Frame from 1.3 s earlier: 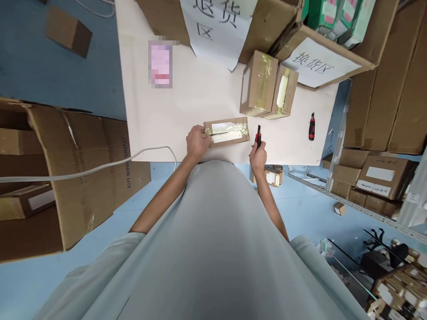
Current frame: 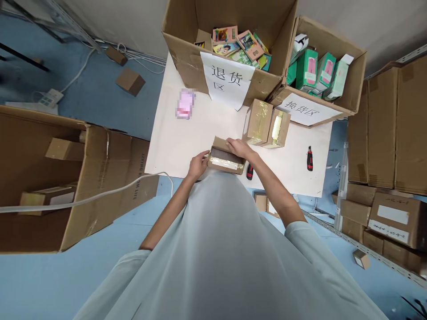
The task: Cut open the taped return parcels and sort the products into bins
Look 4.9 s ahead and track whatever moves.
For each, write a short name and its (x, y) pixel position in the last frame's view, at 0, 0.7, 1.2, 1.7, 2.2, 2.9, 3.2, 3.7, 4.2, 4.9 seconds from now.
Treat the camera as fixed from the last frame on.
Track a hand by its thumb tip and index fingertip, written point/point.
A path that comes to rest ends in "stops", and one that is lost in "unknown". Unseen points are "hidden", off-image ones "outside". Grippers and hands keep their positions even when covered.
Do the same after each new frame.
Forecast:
small taped cardboard parcel: (226, 156) (226, 162) (225, 164) (225, 164) (229, 160) (229, 160) (229, 160) (228, 160) (215, 146) (205, 124)
white foam wrap: hidden (228, 162) (228, 162) (231, 161) (232, 158) (267, 167) (262, 168) (266, 172) stops
left hand: (206, 159)/(210, 151) (221, 172)/(224, 173) (222, 170)/(224, 169) (224, 164)/(227, 167) (224, 155)/(227, 155) (269, 163)/(264, 165) (271, 173)/(265, 170) (224, 157)/(221, 152) (195, 147)/(198, 142) (214, 152)/(221, 147)
right hand: (228, 144)/(226, 144) (245, 156)/(242, 156) (244, 155)/(241, 155) (243, 156)/(241, 157) (255, 155)/(253, 153) (276, 170)/(275, 168) (271, 171)/(272, 170) (247, 171)/(252, 167) (233, 154)/(232, 149) (246, 165)/(248, 163)

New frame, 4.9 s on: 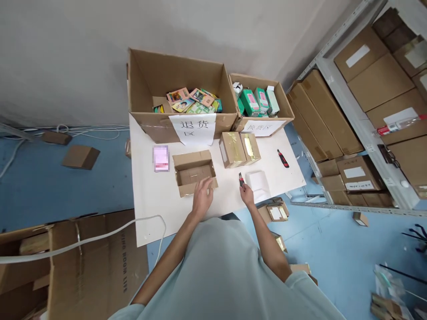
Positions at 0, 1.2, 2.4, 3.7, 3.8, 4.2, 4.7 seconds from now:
white foam wrap: (258, 185) (267, 180) (267, 179) (208, 181) (201, 182) (196, 169) (193, 170)
flat tan product box with colorful print: hidden (256, 182) (265, 179) (259, 183) stops
left hand: (210, 187)/(214, 180) (253, 196)/(253, 188) (247, 185)/(247, 188) (201, 179)/(206, 175) (194, 180)/(200, 176) (182, 172)/(171, 152) (189, 169)/(191, 170)
right hand: (240, 186)/(240, 183) (297, 175)/(293, 175) (270, 181)/(268, 184) (217, 186)/(211, 175) (213, 185)/(206, 184) (209, 174)/(207, 169) (195, 169)/(199, 158)

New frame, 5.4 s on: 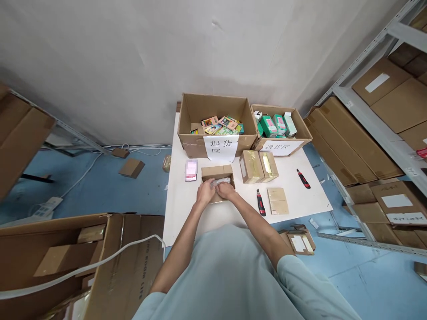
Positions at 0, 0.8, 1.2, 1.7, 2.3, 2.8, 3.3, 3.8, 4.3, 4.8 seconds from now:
flat tan product box with colorful print: (278, 201) (277, 197) (277, 195) (285, 180) (285, 178) (285, 182) (279, 182) (275, 201) (264, 177) (255, 180)
left hand: (213, 185)/(215, 179) (282, 207)/(273, 202) (280, 202)/(272, 200) (289, 184)/(284, 182) (300, 192)/(300, 186) (296, 184)/(285, 181) (298, 185)/(288, 183) (287, 194)/(285, 186) (281, 184)/(271, 178) (268, 173)/(259, 175)
right hand: (215, 186)/(216, 190) (282, 204)/(285, 203) (285, 195)/(286, 200) (307, 184)/(301, 185) (302, 185)/(291, 184) (319, 182)/(303, 181) (317, 182)/(317, 169) (285, 197)/(285, 199) (297, 176)/(286, 175) (283, 176)/(277, 168)

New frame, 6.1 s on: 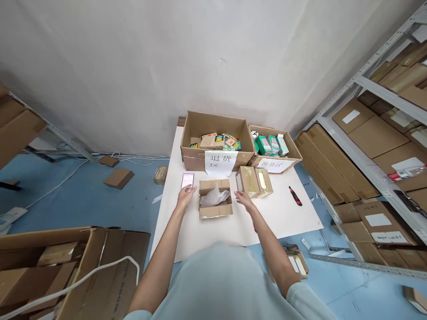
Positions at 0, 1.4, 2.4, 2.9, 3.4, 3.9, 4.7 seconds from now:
small taped cardboard parcel: (216, 199) (351, 288) hidden hidden hidden hidden hidden
white foam wrap: (215, 196) (348, 283) hidden hidden hidden hidden hidden
taped cardboard parcel with white label: (248, 181) (248, 181) (248, 181) (248, 181) (248, 179) (252, 188) (228, 214)
left hand: (199, 183)/(194, 184) (345, 271)/(339, 262) (262, 227)/(253, 223) (227, 204)/(222, 203) (231, 190)/(227, 189) (250, 183)/(249, 176) (223, 230)/(211, 217)
right hand: (233, 189)/(234, 192) outside/(373, 317) (282, 234)/(277, 234) (252, 200)/(249, 202) (249, 188)/(247, 197) (258, 199)/(257, 206) (244, 224)/(244, 214)

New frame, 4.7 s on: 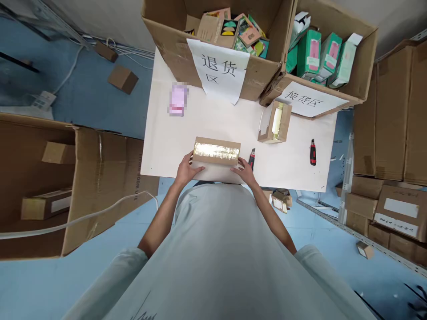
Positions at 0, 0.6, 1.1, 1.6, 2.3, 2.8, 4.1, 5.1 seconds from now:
left hand: (205, 167)/(196, 150) (191, 153)/(191, 148) (189, 160)/(192, 157) (192, 164)/(194, 159) (191, 161)/(193, 154) (211, 177)/(218, 163) (194, 158)/(190, 156) (199, 150)/(194, 141)
right hand: (229, 168)/(235, 156) (232, 163)/(231, 159) (236, 166)/(235, 165) (232, 168)/(235, 162) (233, 163)/(236, 160) (246, 166)/(248, 163) (230, 156)/(232, 161) (245, 155)/(246, 154)

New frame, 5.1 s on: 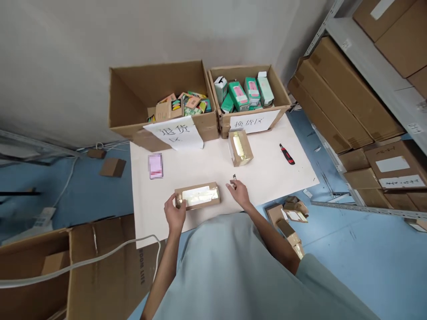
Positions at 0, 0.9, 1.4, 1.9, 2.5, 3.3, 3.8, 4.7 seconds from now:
red and black utility knife: (234, 182) (234, 182) (234, 182) (236, 189) (191, 203) (183, 205) (196, 201) (236, 194)
taped cardboard parcel with white label: (198, 196) (202, 194) (202, 194) (198, 197) (193, 201) (191, 202) (193, 200) (209, 196)
left hand: (184, 199)/(177, 193) (235, 164)/(225, 160) (205, 180)/(200, 175) (178, 202)/(176, 197) (181, 207)/(183, 202) (181, 208)/(184, 201) (181, 206)/(183, 200) (195, 196)/(191, 197)
right hand: (227, 184)/(228, 183) (240, 160)/(238, 158) (235, 183)/(241, 175) (237, 190)/(239, 181) (195, 203)/(197, 198) (187, 207)/(190, 201) (197, 201)/(198, 202) (240, 197)/(237, 194)

